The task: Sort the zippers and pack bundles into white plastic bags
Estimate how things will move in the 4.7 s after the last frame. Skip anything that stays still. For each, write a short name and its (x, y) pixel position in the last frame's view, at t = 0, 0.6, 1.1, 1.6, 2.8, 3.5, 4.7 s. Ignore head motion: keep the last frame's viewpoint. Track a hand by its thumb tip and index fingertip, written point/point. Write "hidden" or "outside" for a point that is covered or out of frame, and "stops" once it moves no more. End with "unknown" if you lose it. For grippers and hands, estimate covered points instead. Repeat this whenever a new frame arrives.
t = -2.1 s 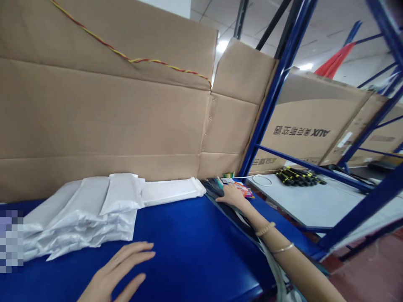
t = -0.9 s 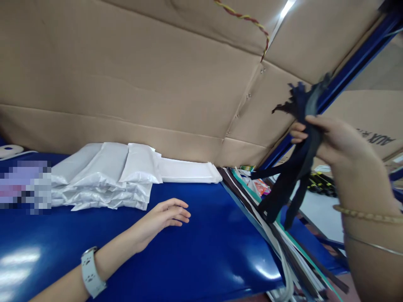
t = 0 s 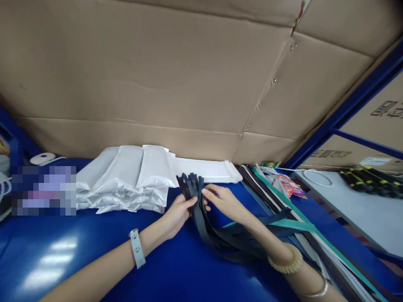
mint green zipper: (277, 222) (280, 221) (284, 219) (282, 217) (283, 215) stops
left hand: (201, 196)/(204, 194) (206, 201)/(209, 198) (206, 202)/(208, 196) (203, 198)/(204, 194) (209, 203)/(212, 199) (207, 201)/(209, 192) (205, 200)/(207, 199)
right hand: (202, 191)/(205, 202) (206, 192)/(209, 206) (207, 195)/(206, 197) (223, 182)/(221, 186) (208, 194)/(214, 203) (205, 196)/(207, 196) (216, 186)/(222, 195)

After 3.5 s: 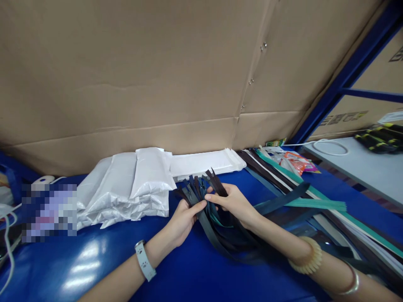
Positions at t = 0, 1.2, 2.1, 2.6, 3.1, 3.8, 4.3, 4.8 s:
bundle of dark zippers: (239, 242) (241, 240) (242, 241) (244, 245) (243, 239) (242, 240) (244, 249) (246, 250)
mint green zipper: (295, 203) (296, 202) (297, 202) (300, 202) (300, 202) (303, 202) (306, 201) (311, 204)
left hand: (208, 200)/(210, 189) (205, 199)/(209, 196) (206, 200)/(214, 201) (210, 206)/(209, 195) (209, 203)/(203, 186) (209, 201)/(206, 187) (216, 210)/(215, 200) (215, 208)/(213, 197)
right hand: (205, 195)/(208, 193) (214, 183)/(223, 191) (218, 176)/(220, 187) (207, 200)/(218, 204) (211, 196)/(212, 195) (215, 182)/(214, 186) (207, 197)/(214, 203) (208, 199)/(214, 202)

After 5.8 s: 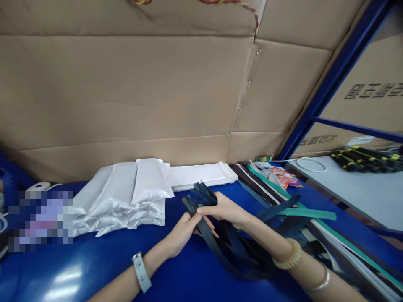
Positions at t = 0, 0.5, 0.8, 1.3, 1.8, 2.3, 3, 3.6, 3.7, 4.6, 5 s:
bundle of dark zippers: (242, 256) (243, 258) (248, 238) (291, 233) (318, 230) (373, 183) (308, 281) (308, 286) (309, 300) stops
dark teal zipper: hidden hidden hidden hidden hidden hidden hidden hidden hidden (242, 225) (247, 300)
mint green zipper: (286, 212) (277, 223) hidden hidden hidden outside outside outside stops
left hand: (204, 209)/(213, 227) (212, 222)/(215, 240) (215, 231)/(218, 251) (220, 244)/(219, 257) (218, 242)/(219, 254) (221, 245)/(221, 257) outside outside/(158, 297) (144, 301)/(149, 292) outside outside
right hand: (198, 212)/(208, 213) (199, 203)/(211, 202) (221, 169)/(240, 179) unknown

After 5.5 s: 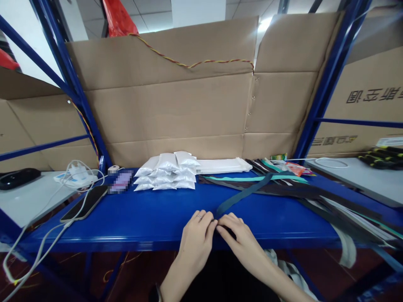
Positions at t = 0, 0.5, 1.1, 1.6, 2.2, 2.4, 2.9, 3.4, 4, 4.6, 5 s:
dark teal zipper: (242, 194) (253, 197) (212, 202) (190, 218) (186, 226) (188, 226) (210, 211) (222, 208) (224, 213) stops
mint green zipper: (252, 179) (252, 179) (252, 179) (252, 179) (252, 179) (252, 179) (252, 179) (252, 179) (261, 180) (264, 186) (267, 216)
left hand: (213, 221)/(216, 228) (230, 229)/(229, 239) (147, 196)/(146, 198) (220, 224)/(219, 232) (237, 238)/(236, 250) (237, 239)/(236, 250) (192, 212)/(187, 219) (167, 208)/(163, 215) (180, 214)/(183, 216) (188, 209)/(191, 208) (213, 214)/(213, 228)
right hand: (218, 227)/(217, 234) (238, 232)/(244, 242) (283, 206)/(291, 216) (245, 218)/(256, 237) (239, 236)/(254, 254) (238, 236)/(260, 243) (276, 202)/(295, 211) (295, 195)/(301, 189) (222, 177)/(220, 178) (227, 175)/(227, 177) (232, 220)/(233, 223)

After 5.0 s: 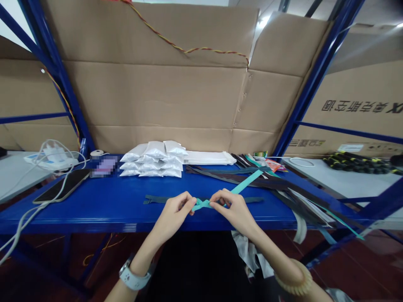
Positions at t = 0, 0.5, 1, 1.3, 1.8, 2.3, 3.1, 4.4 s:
mint green zipper: (236, 190) (239, 194) (238, 194) (239, 201) (254, 206) (224, 205) (206, 192) (160, 217)
left hand: (195, 197)/(193, 210) (208, 215)/(203, 217) (206, 213)/(200, 213) (213, 213)/(208, 214) (221, 214)/(213, 223) (180, 191)/(173, 199) (133, 184)/(128, 189) (223, 219)/(218, 215)
right hand: (211, 203)/(212, 206) (215, 210)/(214, 209) (217, 211)/(214, 213) (211, 220)/(207, 221) (223, 220)/(228, 231) (240, 203)/(244, 213) (266, 187)/(264, 191) (218, 219)/(220, 221)

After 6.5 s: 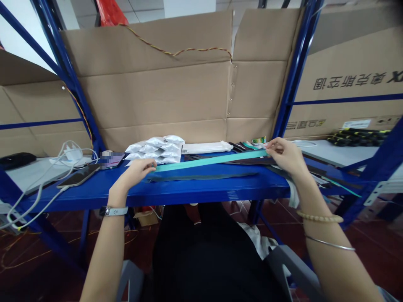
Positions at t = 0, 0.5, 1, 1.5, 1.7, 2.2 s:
mint green zipper: (208, 161) (201, 174) stops
dark gray zipper: hidden hidden (226, 157) (231, 161) (231, 161) (238, 185)
left hand: (155, 169)/(156, 169) (154, 169)/(157, 168) (157, 170)/(158, 173) (187, 170)/(191, 168) (186, 169)/(186, 165) (189, 175)/(192, 172)
right hand: (265, 152)/(265, 150) (224, 159)/(222, 161) (210, 155)/(210, 156) (215, 160)/(217, 160) (216, 166)/(218, 166) (207, 177)/(200, 176)

